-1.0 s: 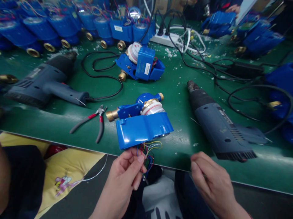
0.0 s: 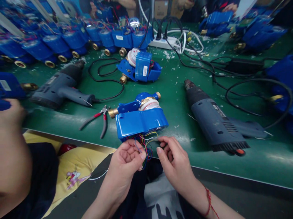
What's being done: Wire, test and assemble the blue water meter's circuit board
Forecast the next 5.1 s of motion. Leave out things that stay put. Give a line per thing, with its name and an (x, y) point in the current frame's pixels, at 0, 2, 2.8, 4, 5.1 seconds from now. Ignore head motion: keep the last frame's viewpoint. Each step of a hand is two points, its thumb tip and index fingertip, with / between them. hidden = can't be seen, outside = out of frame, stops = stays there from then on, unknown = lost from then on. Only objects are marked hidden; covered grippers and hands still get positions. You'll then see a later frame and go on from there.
LCD circuit board in blue frame with wires: (146, 159) (157, 158) (169, 147) (168, 135) (171, 133)
left hand: (149, 150)/(141, 147) (155, 164)/(148, 156) (159, 148)/(158, 144) (149, 168)/(156, 170) (156, 156)/(160, 159)
right hand: (159, 148)/(156, 142) (162, 172)/(169, 143) (171, 159)/(166, 142) (177, 132)/(166, 126) (166, 153)/(161, 150)

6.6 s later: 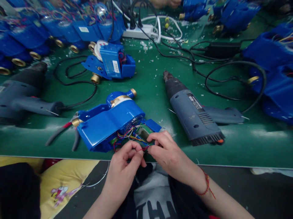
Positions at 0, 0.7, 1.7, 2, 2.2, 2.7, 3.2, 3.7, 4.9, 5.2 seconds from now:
blue water meter: (110, 121) (110, 121) (110, 121) (110, 121) (110, 121) (110, 121) (115, 119) stops
LCD circuit board in blue frame with wires: (147, 131) (146, 132) (145, 136) (146, 136) (147, 137) (147, 133) (147, 129) (144, 132) (144, 126) (146, 125)
left hand: (144, 149)/(143, 156) (140, 144)/(141, 153) (145, 156)/(144, 165) (144, 157)/(144, 163) (143, 160)/(142, 166) (140, 163)/(142, 168) (137, 177)/(147, 176) (129, 152)/(135, 145) (136, 153)/(136, 151) (137, 151)/(138, 153)
right hand: (151, 150)/(153, 158) (153, 152)/(150, 158) (164, 143)/(160, 148) (159, 161)/(164, 173) (150, 172)/(150, 177) (146, 153)/(144, 158) (153, 157)/(140, 148) (150, 168)/(148, 169) (140, 153)/(140, 160) (142, 147)/(141, 152)

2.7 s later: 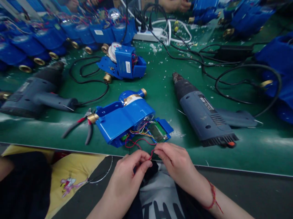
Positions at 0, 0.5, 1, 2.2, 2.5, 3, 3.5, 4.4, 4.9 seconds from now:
blue water meter: (125, 118) (128, 116) (130, 116) (130, 116) (130, 116) (130, 116) (130, 116) (131, 112) (131, 111)
LCD circuit board in blue frame with wires: (160, 130) (161, 125) (160, 128) (159, 122) (161, 122) (160, 122) (164, 119) (167, 110) (167, 110)
left hand: (149, 160)/(151, 164) (146, 173)/(157, 172) (141, 148)/(145, 142) (147, 149)/(147, 148) (147, 147)/(148, 150) (147, 148)/(147, 151) (138, 158)/(141, 154) (142, 139)/(151, 141) (142, 139)/(153, 139)
right hand: (156, 150)/(154, 155) (163, 154)/(151, 144) (161, 164)/(159, 165) (150, 150)/(150, 156) (152, 144)/(151, 149) (147, 153)/(146, 152) (156, 144)/(151, 145) (163, 136)/(152, 124) (152, 142)/(151, 142)

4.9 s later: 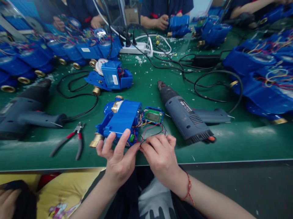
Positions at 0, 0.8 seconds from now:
right hand: (143, 148)/(142, 148) (185, 142)/(180, 132)

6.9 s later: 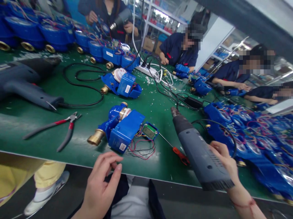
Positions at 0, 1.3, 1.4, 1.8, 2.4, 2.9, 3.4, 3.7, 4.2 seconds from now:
gray heat gun: (198, 152) (181, 135) (181, 135) (181, 135) (182, 137) (193, 128) (174, 124) stops
left hand: (117, 164)/(122, 162) (129, 154)/(137, 152) (129, 152)/(136, 151) (129, 152)/(135, 154) (134, 153)/(135, 153) (136, 155)/(135, 154) (135, 155)/(135, 155) (131, 154)/(135, 153) (125, 154)/(134, 153)
right hand: (209, 153)/(201, 146) (137, 157)/(134, 156) (137, 158)/(134, 156) (142, 153)/(138, 157) (198, 141)/(189, 128) (198, 138)/(194, 132) (188, 129)/(179, 120) (199, 134)/(195, 126) (135, 156)/(131, 158)

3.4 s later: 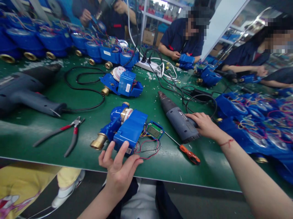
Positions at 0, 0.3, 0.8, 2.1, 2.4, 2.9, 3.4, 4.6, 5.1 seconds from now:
LCD circuit board in blue frame with wires: (154, 131) (154, 131) (154, 131) (154, 131) (154, 131) (153, 132) (154, 146) (151, 148) (151, 149)
left hand: (139, 157)/(140, 157) (136, 155)/(139, 155) (130, 156)/(138, 155) (131, 156)/(138, 156) (128, 158)/(136, 156) (126, 156)/(132, 153) (119, 166)/(125, 161) (144, 163)/(140, 163) (141, 163)/(142, 167)
right hand: (196, 125)/(185, 116) (209, 131)/(204, 122) (139, 158)/(136, 160) (155, 173)/(159, 185) (145, 159)/(142, 164) (160, 131)/(159, 119) (162, 152)/(160, 140) (157, 149)/(157, 142) (157, 147)/(155, 140)

